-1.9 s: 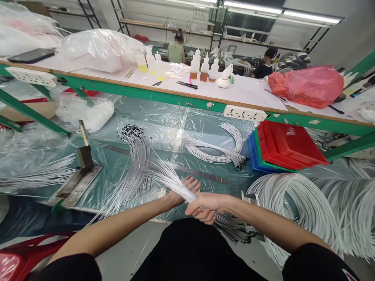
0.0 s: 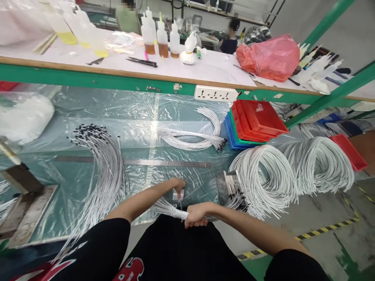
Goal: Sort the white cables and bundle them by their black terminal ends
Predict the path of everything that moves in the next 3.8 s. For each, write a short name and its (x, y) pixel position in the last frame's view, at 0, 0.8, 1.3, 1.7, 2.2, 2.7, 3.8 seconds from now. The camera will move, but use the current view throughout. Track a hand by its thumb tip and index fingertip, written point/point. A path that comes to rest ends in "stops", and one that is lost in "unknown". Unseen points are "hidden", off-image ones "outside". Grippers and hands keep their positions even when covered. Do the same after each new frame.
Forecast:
bundle of white cables with black ends: (187, 216) hidden hidden hidden (185, 194) (194, 157) (187, 174)
roll of clear stretch film: (179, 194) (173, 162) (120, 157) (127, 164) (151, 110) (161, 147) (179, 195)
left hand: (192, 190)/(190, 187) (174, 176)/(176, 156) (132, 175)/(140, 155) (126, 188)/(138, 170) (156, 130)/(155, 110) (163, 175)/(178, 138) (179, 195)/(186, 189)

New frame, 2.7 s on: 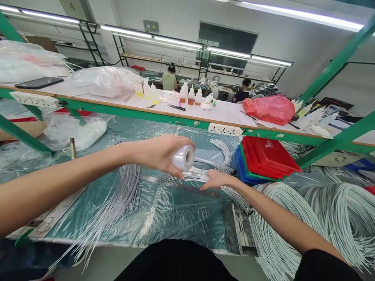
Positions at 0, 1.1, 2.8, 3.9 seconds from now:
bundle of white cables with black ends: (204, 176) (196, 194) (195, 222) (201, 174)
roll of clear stretch film: (183, 158) (185, 218) (192, 211) (183, 197)
left hand: (182, 175)/(194, 154) (185, 218)/(192, 214) (198, 210)/(196, 207) (178, 199)/(196, 182)
right hand: (200, 191)/(209, 185) (184, 202)/(195, 198) (192, 232)/(195, 227) (196, 183)/(198, 181)

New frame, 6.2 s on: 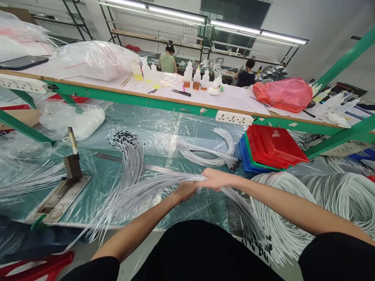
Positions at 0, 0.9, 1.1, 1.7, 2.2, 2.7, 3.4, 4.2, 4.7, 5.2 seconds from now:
bundle of white cables with black ends: (198, 179) (197, 204) (196, 217) (196, 220) (190, 209) (196, 180) (195, 166) (195, 142) (192, 155) (182, 181)
roll of clear stretch film: hidden (194, 197) (194, 197) (197, 192) (207, 162) (206, 153) (195, 77) (178, 187) (189, 225) (179, 174)
left hand: (195, 191)/(200, 185) (179, 245)/(189, 243) (188, 196)/(195, 201) (198, 201)/(198, 190) (206, 174)/(207, 157) (200, 165)/(202, 146) (198, 98)/(195, 65) (172, 187)/(186, 180) (178, 241)/(189, 220) (182, 179)/(184, 176)
right hand: (198, 186)/(208, 185) (198, 211)/(202, 212) (196, 223)/(198, 223) (194, 226)/(198, 224) (189, 216)/(193, 215) (198, 192)/(197, 188) (195, 174)/(193, 172) (193, 141)/(198, 150) (192, 155)/(198, 160) (178, 179)/(195, 186)

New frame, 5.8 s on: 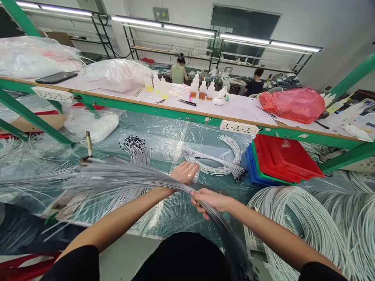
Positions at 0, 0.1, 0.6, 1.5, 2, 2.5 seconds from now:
bundle of white cables with black ends: (189, 190) (191, 190) (205, 172) (230, 183) (260, 208) (267, 201)
roll of clear stretch film: (194, 174) (193, 171) (198, 159) (181, 206) (197, 248) (222, 250)
left hand: (192, 174)/(197, 170) (191, 173)/(196, 167) (201, 158)/(200, 153) (181, 206)/(189, 203) (199, 257)/(209, 251) (231, 241)/(240, 238)
right hand: (189, 192)/(195, 203) (188, 194)/(194, 197) (208, 175)/(207, 169) (222, 183)/(219, 184) (256, 207)/(250, 213) (253, 200)/(265, 207)

